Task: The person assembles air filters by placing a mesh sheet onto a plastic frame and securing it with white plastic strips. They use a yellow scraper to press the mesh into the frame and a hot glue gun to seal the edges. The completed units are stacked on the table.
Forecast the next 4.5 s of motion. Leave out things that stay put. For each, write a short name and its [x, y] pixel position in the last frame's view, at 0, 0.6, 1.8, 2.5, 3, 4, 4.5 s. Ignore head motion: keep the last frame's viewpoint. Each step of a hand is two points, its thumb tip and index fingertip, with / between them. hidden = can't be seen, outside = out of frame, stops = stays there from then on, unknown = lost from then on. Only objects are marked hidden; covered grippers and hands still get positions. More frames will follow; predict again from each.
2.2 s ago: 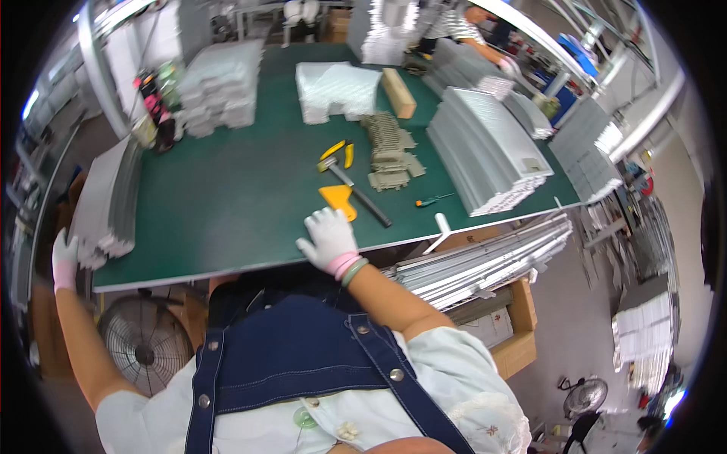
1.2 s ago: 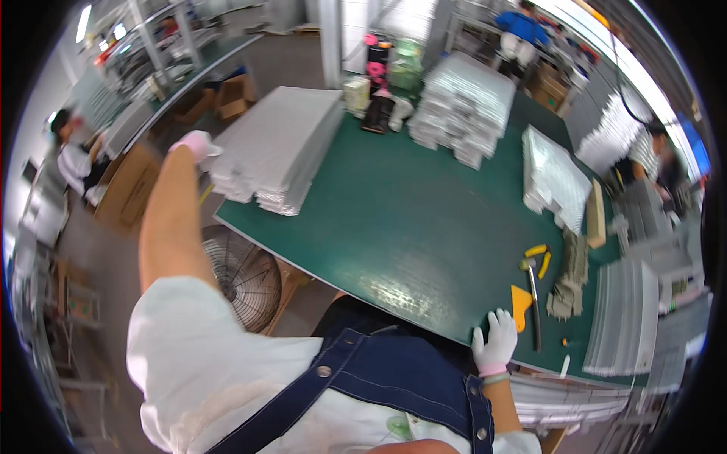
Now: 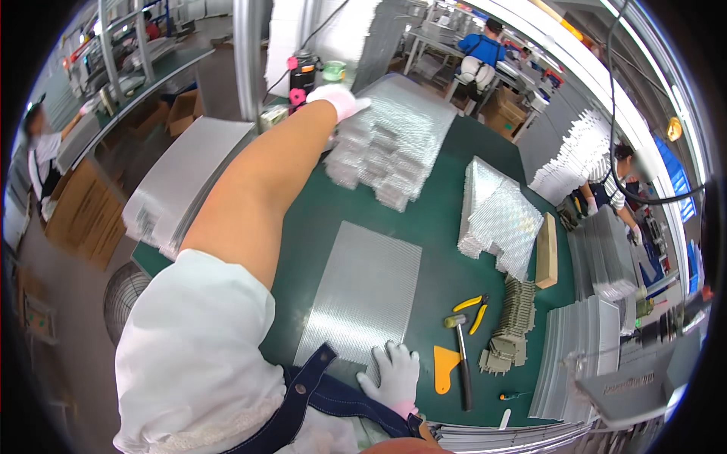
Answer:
coarse silver mesh sheet: [398, 123] [396, 115] [370, 311] [368, 308] stops
left hand: [363, 102]/[339, 97] [406, 70]/[411, 56] [312, 333]/[307, 317] [329, 317]/[316, 299] [332, 317]/[314, 305] [342, 320]/[344, 291] [339, 323]/[344, 292]
right hand: [362, 376]/[377, 350] [364, 375]/[380, 352] [409, 360]/[419, 341] [396, 338]/[418, 330] [400, 334]/[420, 325] [473, 264]/[481, 259] [512, 252]/[525, 256]

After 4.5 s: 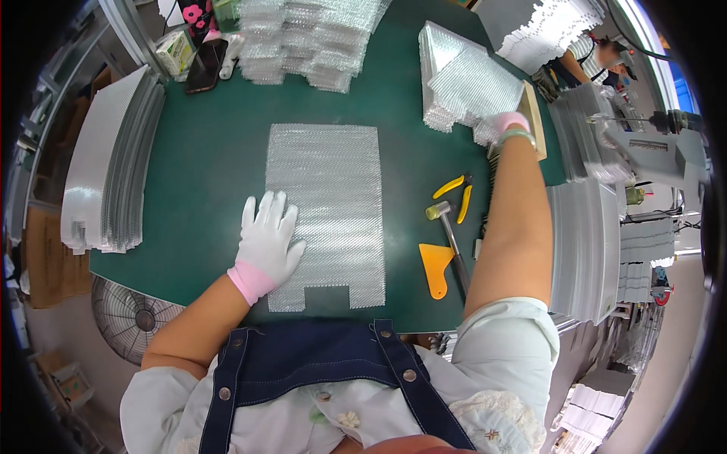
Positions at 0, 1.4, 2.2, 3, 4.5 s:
coarse silver mesh sheet: [477, 87] [329, 217] [325, 223] [327, 251] [319, 268]
left hand: [299, 245]/[292, 207] [292, 236]/[261, 209] [300, 269]/[283, 223] [287, 332]/[290, 307] [290, 318]/[300, 312]
right hand: [485, 118]/[501, 121] [365, 249]/[395, 236] [358, 263]/[383, 229] [500, 232]/[506, 231] [335, 331]/[333, 323]

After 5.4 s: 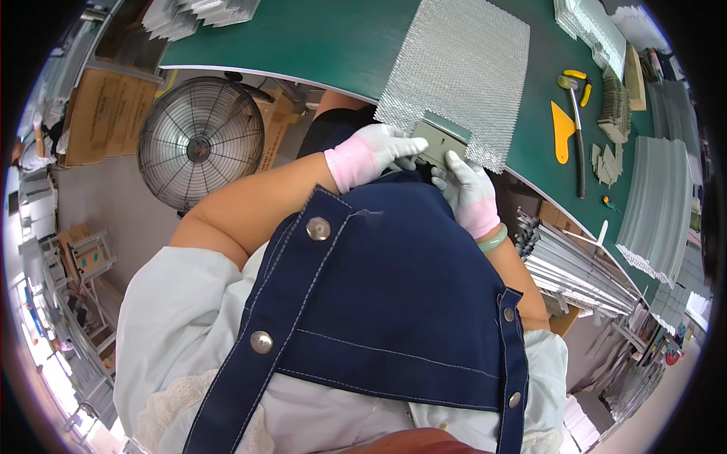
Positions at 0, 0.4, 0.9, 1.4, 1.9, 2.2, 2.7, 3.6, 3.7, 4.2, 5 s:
coarse silver mesh sheet: [460, 77] [458, 78] [471, 86] [470, 81] [465, 88] [465, 87] [465, 84] [485, 63] stops
gray-green plastic latch plate: [440, 144] [439, 144] [450, 146] [454, 141] [451, 155] [452, 153] [454, 152] [480, 122] stops
long silver-white frame strip: hidden hidden hidden hidden hidden hidden hidden hidden hidden [552, 197] [454, 188]
left hand: [425, 139]/[419, 150] [419, 134]/[418, 146] [461, 101]/[482, 73] [467, 120]/[490, 92] [462, 126]/[485, 111] [461, 127]/[486, 112] [453, 118]/[484, 110] [450, 129]/[497, 108] [478, 138]/[517, 106] [507, 112]/[530, 164] [407, 87]/[419, 49]
right hand: [454, 151]/[442, 149] [484, 153]/[469, 151] [450, 161]/[432, 167] [456, 140]/[432, 149] [452, 157]/[436, 158] [451, 155]/[436, 156] [454, 154]/[437, 156] [549, 255]/[546, 270] [540, 250]/[531, 253] [552, 224]/[535, 212] [539, 187]/[546, 164]

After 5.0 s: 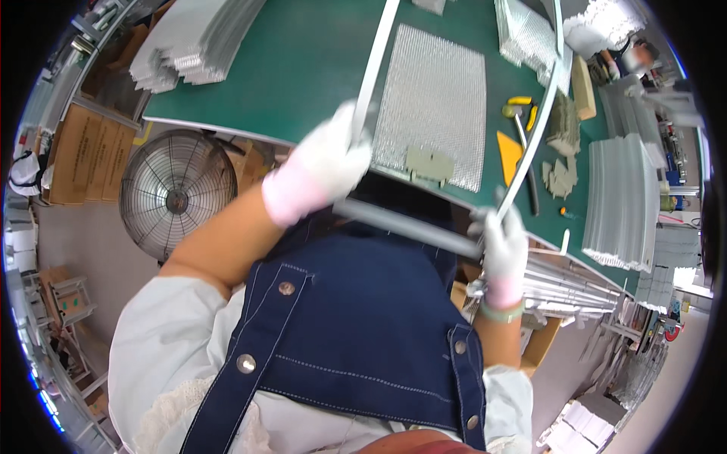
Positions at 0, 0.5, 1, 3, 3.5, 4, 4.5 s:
coarse silver mesh sheet: [434, 104] [434, 104] [434, 104] [404, 139] [405, 145] [408, 149] [409, 153]
gray-green plastic latch plate: [429, 165] [429, 165] [429, 165] [394, 200] [391, 204] [388, 200] [385, 207]
long silver-white frame strip: [409, 227] [381, 241] [380, 239] [382, 229] [384, 222] [379, 217] [377, 223]
left hand: [360, 143]/[370, 107] [350, 179]/[335, 187] [337, 188]/[331, 192] [351, 170]/[354, 165] [354, 172]/[362, 167] [355, 166]/[361, 164] [356, 170]/[361, 171]
right hand: [488, 214]/[494, 192] [443, 223]/[446, 219] [450, 216]/[447, 217] [444, 208]/[442, 200] [445, 204]/[440, 197] [432, 205]/[421, 198] [438, 205]/[431, 198]

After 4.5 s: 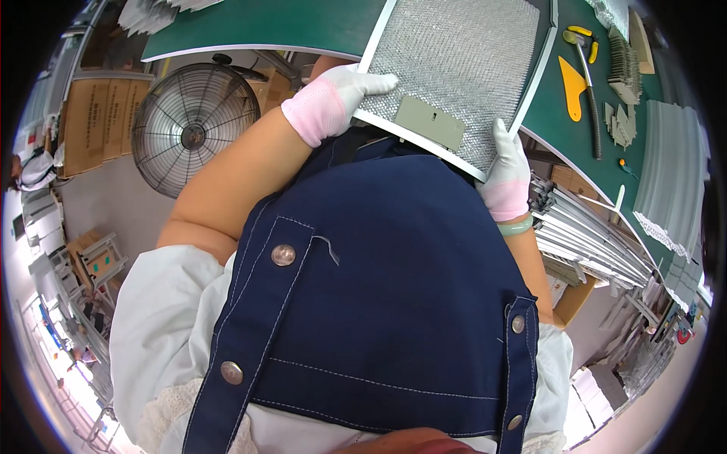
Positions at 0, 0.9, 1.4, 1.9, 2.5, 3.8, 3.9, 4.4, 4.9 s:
coarse silver mesh sheet: [457, 66] [468, 26] [459, 0] outside [500, 69] [438, 108] [444, 109] [422, 106] [414, 104]
gray-green plastic latch plate: [429, 123] [426, 146] [424, 147] [477, 148] [563, 231] [543, 177] [543, 192] [535, 183] [529, 183]
long silver-white frame strip: [420, 142] [381, 150] [376, 150] [475, 170] [569, 246] [548, 201] [546, 215] [541, 206] [528, 218]
left hand: [393, 78]/[400, 81] outside outside outside [395, 130]/[400, 128] [482, 35]/[456, 20] [501, 44]/[473, 26] [415, 13]/[408, 11] [392, 6]/[383, 9]
right hand: [493, 126]/[483, 118] [498, 154]/[499, 127] [500, 153]/[505, 120] [550, 151]/[555, 130] [609, 198]/[597, 160] [525, 65]/[542, 82] [506, 46]/[520, 61] [479, 41]/[497, 52] [443, 22]/[449, 34]

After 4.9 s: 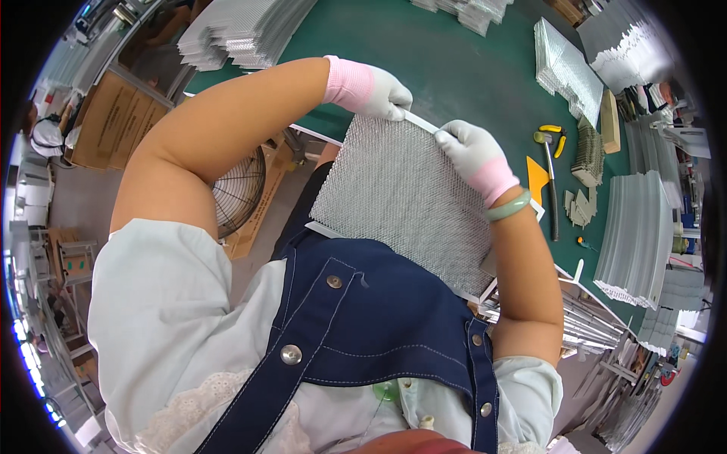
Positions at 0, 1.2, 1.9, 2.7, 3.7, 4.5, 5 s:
coarse silver mesh sheet: [407, 199] [378, 192] [374, 222] [540, 119] [549, 111] [542, 178] [425, 271]
gray-green plastic latch plate: [490, 263] [253, 197] [258, 202] [450, 154] [457, 156] [452, 163] [449, 168]
long silver-white frame strip: [487, 291] [233, 219] [228, 229] [443, 160] [450, 161] stops
left hand: [403, 116]/[395, 114] [434, 104]/[436, 96] [448, 155]/[439, 150] [430, 126]/[444, 112] [417, 134]/[419, 123] [413, 136]/[421, 131] [402, 145]/[412, 141]
right hand: [438, 133]/[441, 141] [447, 322]/[421, 289] [478, 172]/[481, 169] [481, 192]/[485, 172] [482, 184]/[490, 165] [479, 186]/[482, 179] [477, 188]/[478, 185]

